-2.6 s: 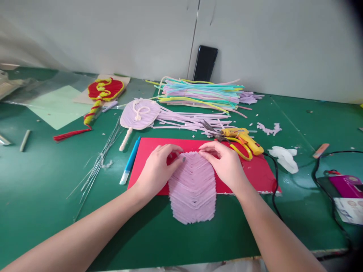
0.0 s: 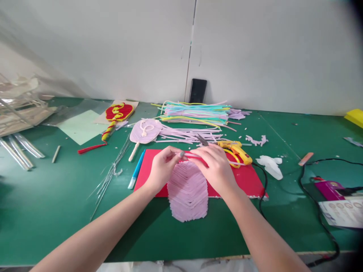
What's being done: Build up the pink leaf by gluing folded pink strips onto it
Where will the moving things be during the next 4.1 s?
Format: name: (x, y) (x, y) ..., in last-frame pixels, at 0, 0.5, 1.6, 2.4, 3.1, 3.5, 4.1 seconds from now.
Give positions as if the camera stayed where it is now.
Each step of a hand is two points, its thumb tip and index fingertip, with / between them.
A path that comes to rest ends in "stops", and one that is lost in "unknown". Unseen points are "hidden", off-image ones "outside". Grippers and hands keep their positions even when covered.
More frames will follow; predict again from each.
pink pipe-cleaner strip: (213, 160) (217, 165) (211, 173) (214, 174) (216, 188) stops
left hand: (182, 153)/(183, 156) (183, 168)/(180, 165) (183, 163)/(178, 157) (184, 161)/(178, 158) stops
right hand: (195, 160)/(190, 155) (200, 158)/(198, 159) (194, 167)/(195, 171) (193, 166)/(192, 167) (191, 169)/(191, 171) (190, 168)/(191, 173) (188, 168)/(189, 174)

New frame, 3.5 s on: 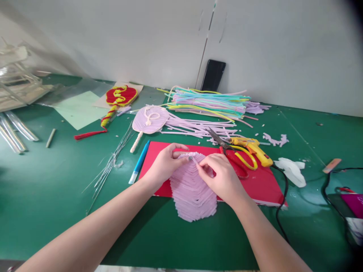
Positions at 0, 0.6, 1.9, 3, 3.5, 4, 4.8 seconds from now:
pink pipe-cleaner strip: (231, 196) (231, 196) (233, 188) stops
left hand: (194, 157)/(187, 150) (193, 157)/(186, 151) (187, 150)/(185, 148) (190, 153)/(187, 145) (191, 154)/(187, 145) (190, 154)/(187, 145) (188, 152)/(190, 157)
right hand: (200, 166)/(202, 172) (199, 167)/(200, 173) (198, 163)/(193, 158) (200, 161)/(195, 156) stops

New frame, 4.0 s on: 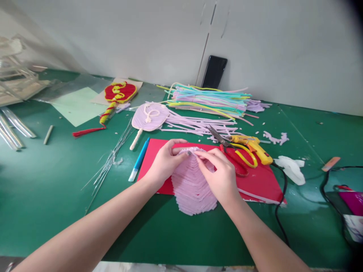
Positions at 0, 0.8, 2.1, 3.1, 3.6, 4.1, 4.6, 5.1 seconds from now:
pink pipe-cleaner strip: (235, 187) (236, 186) (237, 182) (237, 178) (231, 168) (228, 139) (252, 140) (237, 137)
left hand: (191, 151)/(188, 143) (188, 150)/(191, 155) (193, 158)/(192, 157) (192, 162)/(190, 164) (194, 162)/(191, 164) (185, 144)/(186, 157) (187, 154)/(181, 149) (193, 158)/(189, 158)
right hand: (201, 158)/(195, 152) (202, 159)/(195, 153) (203, 161)/(195, 155) (202, 164)/(194, 161) (204, 162)/(204, 163) (206, 162)/(201, 159) (226, 143)/(221, 145) (219, 145)/(215, 148)

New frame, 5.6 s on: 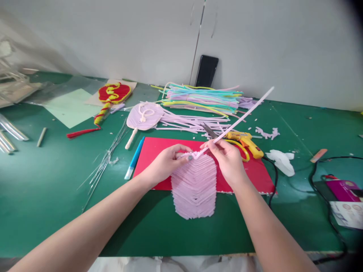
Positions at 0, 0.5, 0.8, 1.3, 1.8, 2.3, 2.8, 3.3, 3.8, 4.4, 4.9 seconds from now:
pink pipe-cleaner leaf: (194, 186) (193, 187) (193, 187) (192, 187) (192, 185) (187, 193) (186, 186) stops
pink pipe-cleaner strip: (234, 125) (238, 121) (242, 117) (246, 117) (232, 129) (193, 131) (196, 140) stops
yellow hot glue gun: (244, 140) (244, 140) (244, 140) (244, 140) (244, 140) (244, 140) (244, 140) (245, 138) (265, 126) (216, 153) (216, 155)
left hand: (194, 157)/(192, 154) (196, 158)/(193, 156) (198, 159)/(193, 156) (196, 158)/(192, 156) (193, 156)/(190, 152) (194, 160)/(193, 159) (187, 156)/(188, 153) (183, 158)/(185, 152) (186, 173)/(190, 165) (182, 180)/(187, 167) (182, 180)/(187, 167)
right hand: (210, 142)/(205, 147) (208, 143)/(205, 147) (208, 143)/(206, 146) (208, 143)/(206, 146) (220, 138)/(214, 148) (201, 154)/(203, 161) (222, 139)/(221, 140) (247, 141)/(250, 145) (258, 140)/(271, 135) (215, 166)/(222, 156) (217, 168)/(222, 158)

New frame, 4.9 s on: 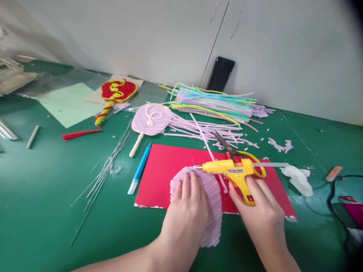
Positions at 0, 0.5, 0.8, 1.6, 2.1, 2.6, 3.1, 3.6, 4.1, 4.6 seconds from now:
yellow hot glue gun: (234, 171) (234, 171) (234, 171) (237, 174) (239, 175) (240, 173) (241, 173) (245, 169) (269, 164) (296, 157)
left hand: (195, 198)/(199, 182) (196, 197)/(199, 181) (195, 198)/(199, 181) (196, 198)/(199, 182) (195, 198)/(198, 183) (195, 198)/(198, 184) (195, 198)/(198, 184) (196, 197)/(198, 182) (194, 172)/(192, 175) (183, 162)/(183, 165)
right hand: (234, 186)/(242, 176) (235, 186)/(241, 175) (235, 187)/(242, 175) (238, 189)/(243, 180) (238, 189)/(246, 184) (240, 189)/(247, 183) (240, 189)/(247, 182) (242, 185)/(253, 176) unknown

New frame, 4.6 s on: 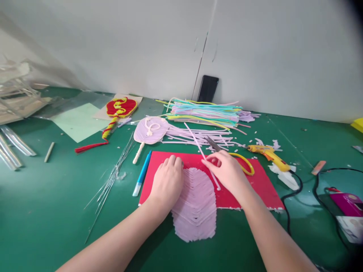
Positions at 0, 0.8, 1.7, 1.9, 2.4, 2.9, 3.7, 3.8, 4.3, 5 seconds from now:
pink pipe-cleaner strip: (202, 154) (230, 149) (235, 144) stops
left hand: (179, 165)/(180, 168) (192, 176)/(191, 174) (198, 177)/(198, 171) (200, 175)/(199, 171) (201, 171)/(199, 174) (200, 171)/(198, 174) (200, 170)/(198, 173) (200, 170)/(199, 173) (196, 168)/(197, 166) (192, 169)/(196, 166)
right hand: (206, 160)/(209, 162) (222, 150)/(220, 152) (220, 152)/(220, 154) (219, 152)/(220, 154) stops

